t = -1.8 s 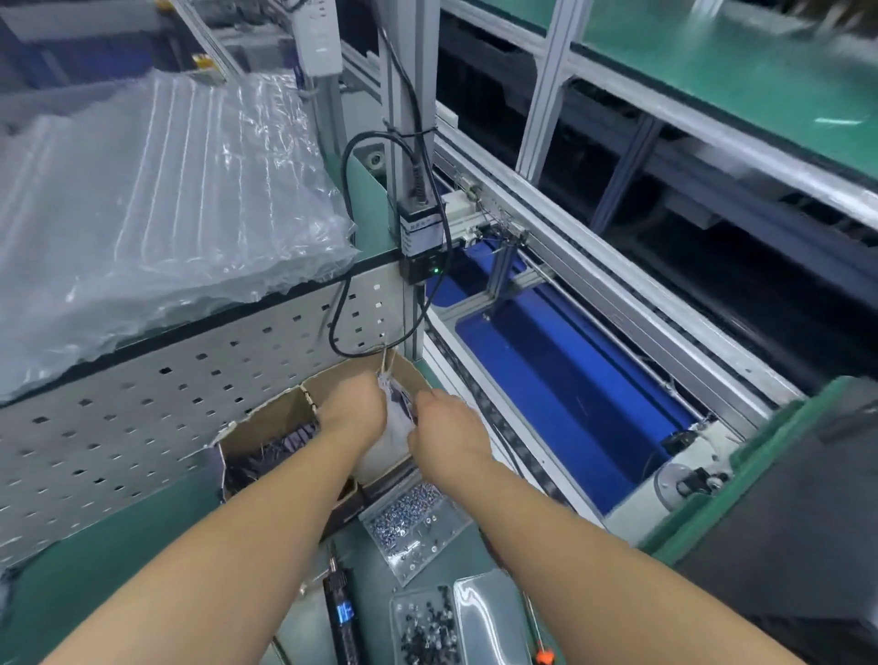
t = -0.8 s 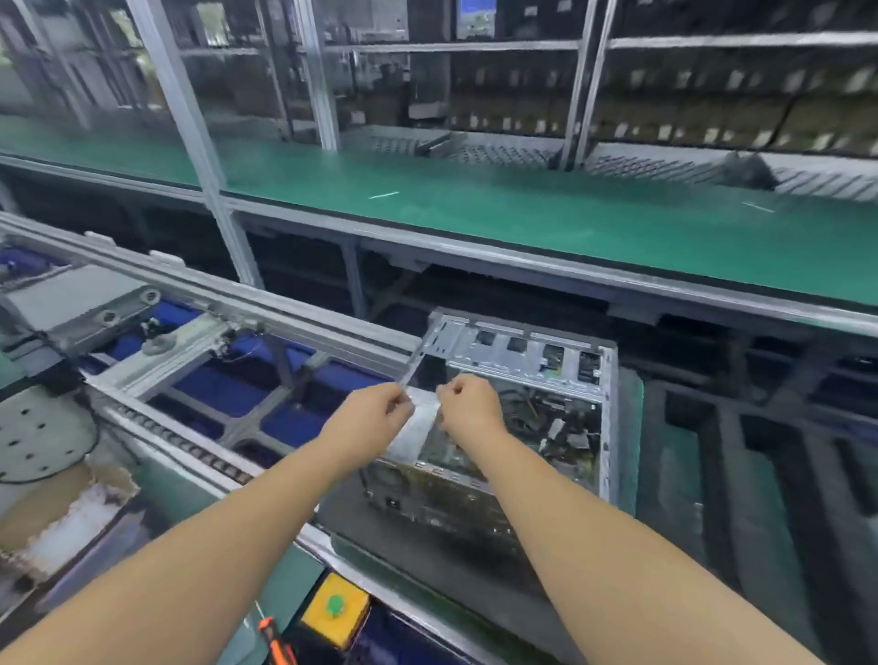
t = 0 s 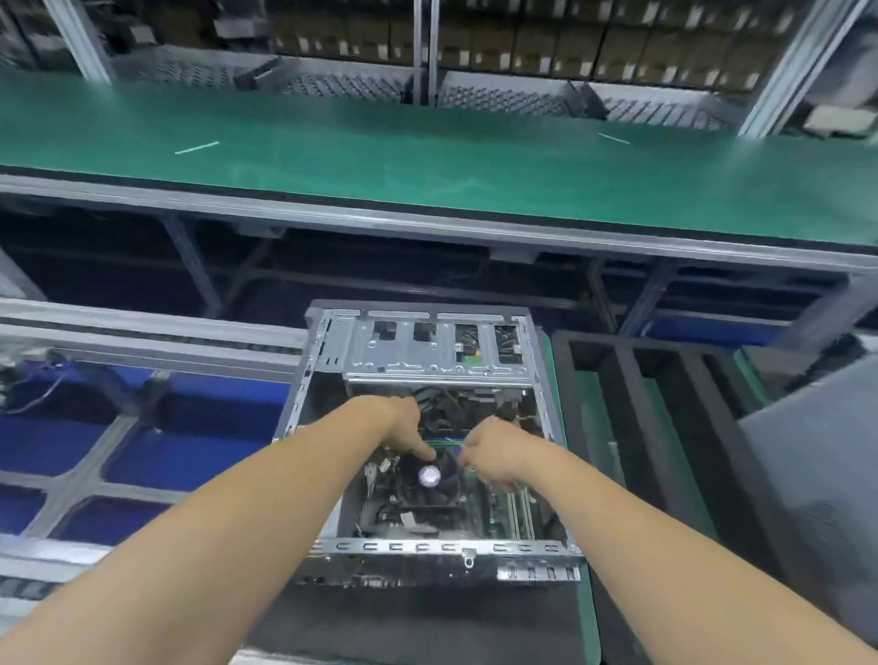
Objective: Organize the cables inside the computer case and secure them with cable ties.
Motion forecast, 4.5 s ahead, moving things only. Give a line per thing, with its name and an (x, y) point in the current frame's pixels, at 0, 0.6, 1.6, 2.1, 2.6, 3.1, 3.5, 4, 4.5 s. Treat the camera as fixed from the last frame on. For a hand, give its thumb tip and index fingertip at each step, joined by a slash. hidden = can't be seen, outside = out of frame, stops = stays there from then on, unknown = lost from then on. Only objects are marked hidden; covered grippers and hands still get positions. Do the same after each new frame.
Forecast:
bundle of black and yellow power cables: (439, 414) (445, 412) (427, 419) (425, 417) (411, 432) (413, 435) stops
left hand: (436, 454)/(405, 420) (428, 407)/(413, 416) (401, 411)/(407, 414) (421, 396)/(419, 406) (424, 411)/(434, 414) (424, 414)/(427, 418) (426, 418)/(432, 425) (428, 419)/(433, 414) (429, 418)/(428, 419)
right hand: (467, 453)/(465, 455) (460, 454)/(451, 449) (437, 437)/(425, 437) (443, 430)/(434, 428) (440, 427)/(431, 423) (433, 432)/(432, 425) (445, 429)/(431, 426) (443, 429)/(430, 429) (442, 435)/(429, 435)

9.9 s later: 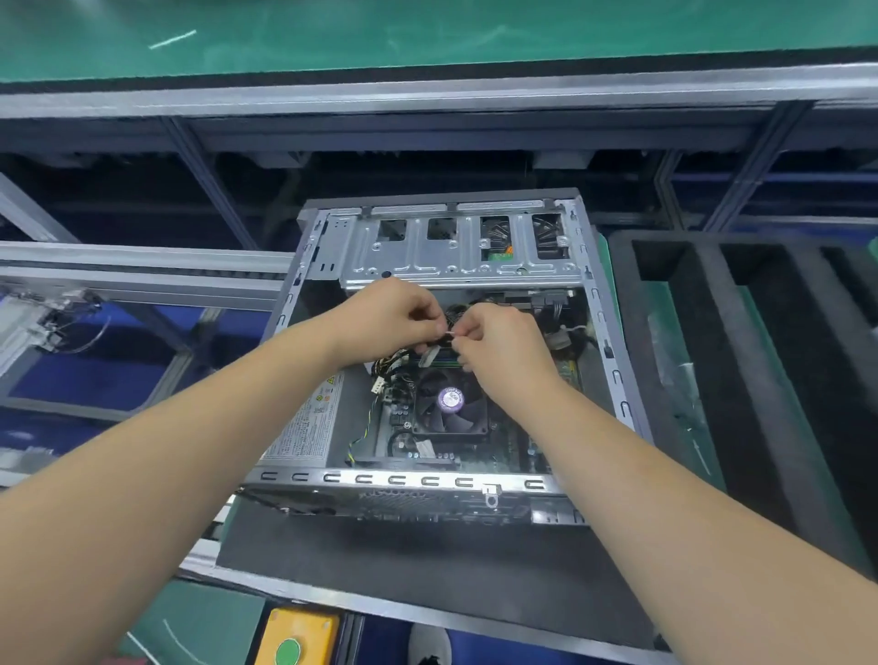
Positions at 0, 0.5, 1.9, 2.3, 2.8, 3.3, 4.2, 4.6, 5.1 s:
left hand: (444, 330)/(443, 336) (441, 337)/(441, 339) (439, 337)/(442, 323) (432, 334)/(445, 322) (433, 332)/(443, 318) (434, 334)/(440, 320) (430, 336)/(438, 321) (437, 326)/(444, 318) (443, 314)/(445, 319)
right hand: (461, 339)/(453, 338) (457, 339)/(452, 340) (464, 340)/(458, 340) (460, 338)/(453, 340) (458, 339)/(457, 315) (464, 343)/(449, 311) (455, 339)/(450, 314) (464, 333)/(456, 326) (462, 329)/(472, 339)

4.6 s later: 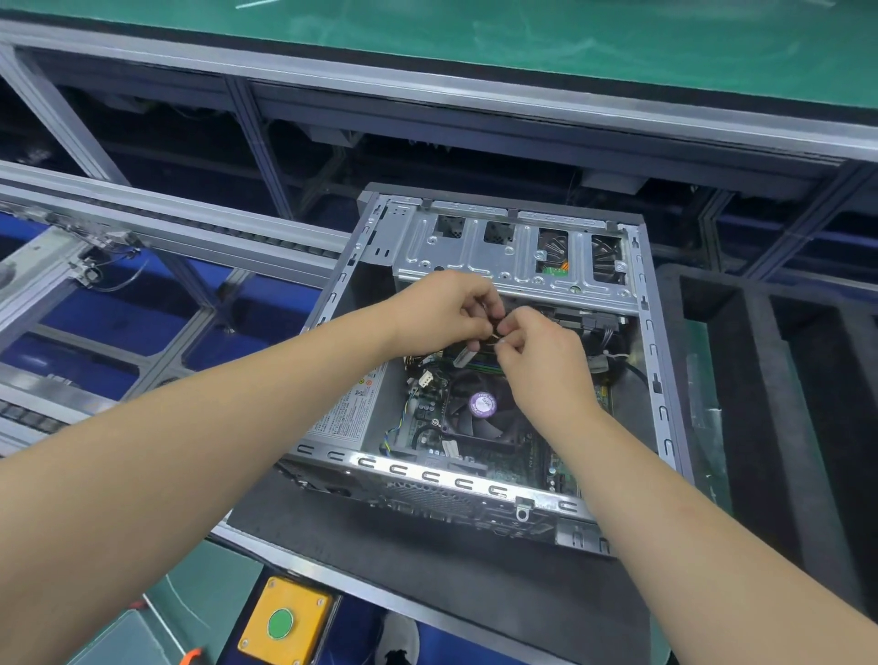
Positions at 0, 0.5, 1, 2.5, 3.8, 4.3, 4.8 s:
white cable tie: (495, 335) (499, 335) (496, 329) (481, 299) (499, 340) (490, 312) (476, 311)
left hand: (483, 329)/(492, 322) (492, 318)/(493, 324) (485, 325)/(500, 323) (477, 278)/(476, 288) (479, 278)/(480, 294) (470, 272)/(471, 288) (465, 257)/(459, 278)
right hand: (508, 341)/(501, 333) (505, 336)/(514, 348) (503, 338)/(502, 352) (480, 335)/(480, 346) (500, 332)/(492, 337) (506, 336)/(503, 345) (502, 325)/(494, 329)

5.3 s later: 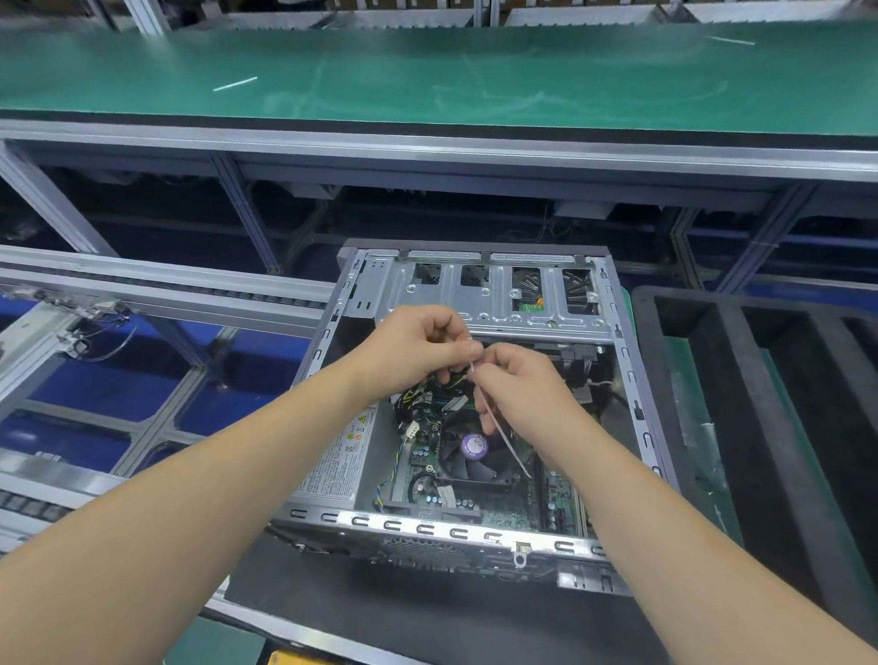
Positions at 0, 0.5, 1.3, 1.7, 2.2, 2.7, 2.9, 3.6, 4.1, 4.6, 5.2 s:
white cable tie: (495, 420) (465, 350) (499, 359) (492, 368) (480, 383) (465, 380) hidden hidden hidden (476, 364) (470, 354)
bundle of black and yellow power cables: (449, 385) (449, 385) (468, 362) (472, 361) (475, 367) (460, 369) (464, 371) (470, 371) (473, 361) (466, 380) (451, 381)
left hand: (479, 345)/(464, 352) (439, 300)/(435, 318) (483, 370)/(453, 368) (465, 367)/(444, 376) (468, 363)/(458, 382) (462, 359)/(464, 376) (447, 363)/(458, 370) (452, 354)/(451, 370) (452, 350)/(449, 355) (466, 354)/(467, 360) (466, 358)/(466, 361)
right hand: (476, 371)/(473, 384) (483, 378)/(481, 385) (526, 373)/(533, 386) (517, 381)/(529, 396) (506, 406)/(500, 420) (480, 385)/(467, 394) (480, 387)/(468, 392) (477, 392)/(468, 401) (484, 376)/(480, 378) (467, 376)/(465, 382) (468, 378)/(458, 377)

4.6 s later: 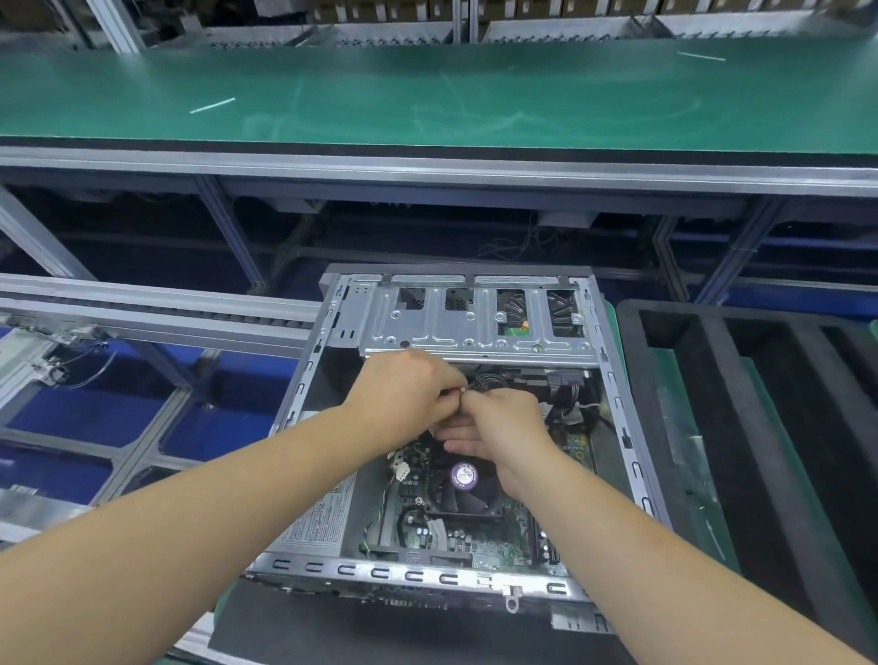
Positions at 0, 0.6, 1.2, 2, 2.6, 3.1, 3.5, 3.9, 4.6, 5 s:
white cable tie: (462, 391) (456, 381) (455, 388) (458, 393) (461, 393) (452, 396) (458, 388) (453, 385) (444, 381) (438, 378)
bundle of black and yellow power cables: (453, 409) (437, 410) (443, 414) (443, 418) (444, 418) (443, 416) (443, 417) (443, 415) (444, 398) (432, 403)
left hand: (452, 382)/(454, 387) (452, 386)/(452, 390) (451, 382)/(450, 391) (446, 387)/(440, 397) (450, 386)/(443, 410) (450, 388)/(448, 396) (449, 384)/(443, 389) (446, 384)/(440, 392) (443, 361)/(446, 379) (444, 272)/(444, 298)

